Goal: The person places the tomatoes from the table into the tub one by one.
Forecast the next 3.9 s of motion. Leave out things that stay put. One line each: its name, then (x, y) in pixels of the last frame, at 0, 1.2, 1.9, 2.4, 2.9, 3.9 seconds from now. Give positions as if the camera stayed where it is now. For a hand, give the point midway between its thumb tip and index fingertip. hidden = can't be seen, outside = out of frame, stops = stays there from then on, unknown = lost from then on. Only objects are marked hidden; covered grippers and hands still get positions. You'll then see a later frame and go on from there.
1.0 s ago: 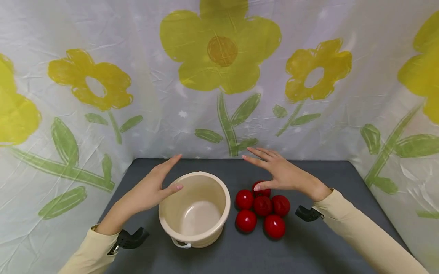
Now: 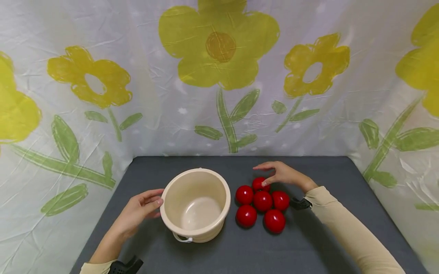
red tomato: (260, 184) (260, 182) (256, 165) (239, 160) (216, 163) (184, 179)
right hand: (254, 176) (255, 178) (251, 161) (234, 155) (212, 158) (178, 174)

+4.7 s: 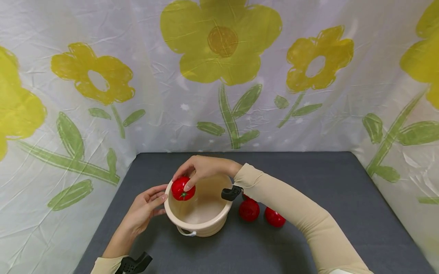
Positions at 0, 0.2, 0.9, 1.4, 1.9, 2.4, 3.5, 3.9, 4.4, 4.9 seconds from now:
red tomato: hidden (182, 192) (182, 196) (182, 200) (203, 213) stops

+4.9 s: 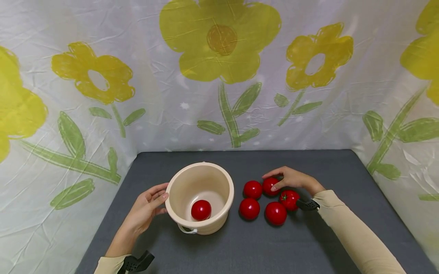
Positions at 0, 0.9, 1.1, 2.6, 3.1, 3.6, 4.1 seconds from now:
red tomato: (271, 187) (271, 186) (271, 183) (251, 166) (239, 162) (224, 162) (210, 165)
right hand: (262, 182) (264, 181) (264, 178) (243, 164) (232, 159) (217, 159) (202, 163)

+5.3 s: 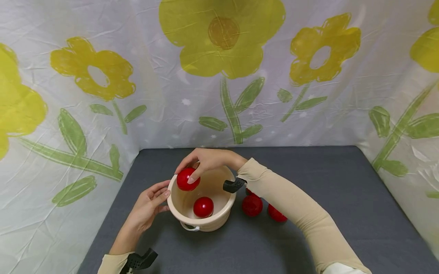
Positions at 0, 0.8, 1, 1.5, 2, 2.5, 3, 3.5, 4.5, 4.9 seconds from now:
red tomato: (188, 179) (192, 204) stops
red tomato: (250, 192) (250, 192) (250, 192) (250, 192) (250, 192) (250, 192) (250, 192) (250, 192) (253, 187) (253, 182)
right hand: (179, 177) (182, 180) (182, 180) (191, 172) (218, 166) (236, 167) (244, 174) (246, 179) (247, 187) (246, 182)

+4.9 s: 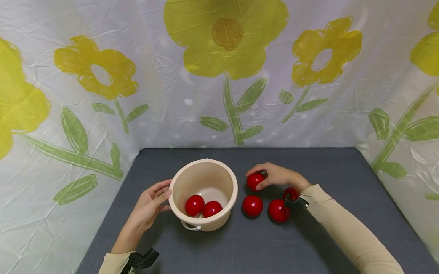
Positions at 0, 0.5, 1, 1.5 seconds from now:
red tomato: (256, 182) (251, 168) (239, 153) hidden
right hand: (247, 182) (242, 167) (230, 154) unknown

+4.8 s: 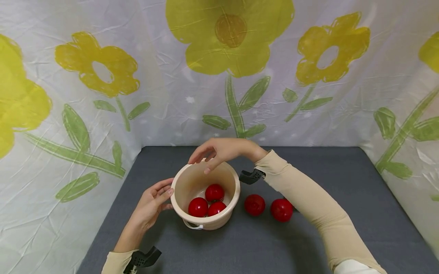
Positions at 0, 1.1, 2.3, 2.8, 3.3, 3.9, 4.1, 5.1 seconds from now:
red tomato: (254, 205) (254, 205) (254, 204) (255, 193) (255, 172) (244, 159) (237, 158) (197, 176)
right hand: (194, 167) (243, 179) (246, 203) (248, 190) (248, 169) (237, 155) (229, 154) (189, 172)

